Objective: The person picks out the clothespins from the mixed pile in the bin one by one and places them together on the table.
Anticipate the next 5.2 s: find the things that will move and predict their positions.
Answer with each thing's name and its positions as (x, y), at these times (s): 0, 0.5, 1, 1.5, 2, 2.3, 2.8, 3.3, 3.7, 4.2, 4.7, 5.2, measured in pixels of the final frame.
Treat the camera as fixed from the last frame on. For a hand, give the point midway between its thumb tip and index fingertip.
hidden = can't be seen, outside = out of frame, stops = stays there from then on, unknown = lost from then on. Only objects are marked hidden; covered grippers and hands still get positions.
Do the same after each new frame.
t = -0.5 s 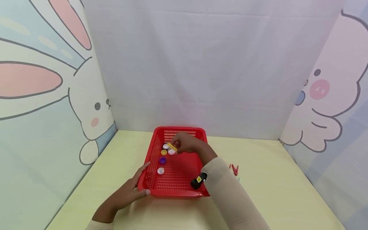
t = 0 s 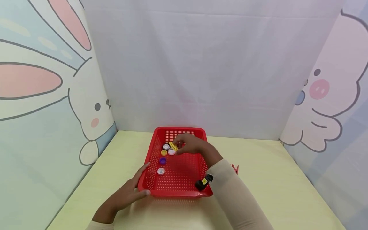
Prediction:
yellow clothespin: (173, 146) (175, 143) (179, 140) (183, 144) (191, 147) (194, 150) (206, 154) (220, 164) (230, 174) (239, 185) (240, 190) (239, 193)
right hand: (174, 152) (173, 146) (176, 144) (182, 144) (187, 149) (190, 153) (202, 158) (216, 168) (227, 177) (236, 187) (236, 195) (236, 198)

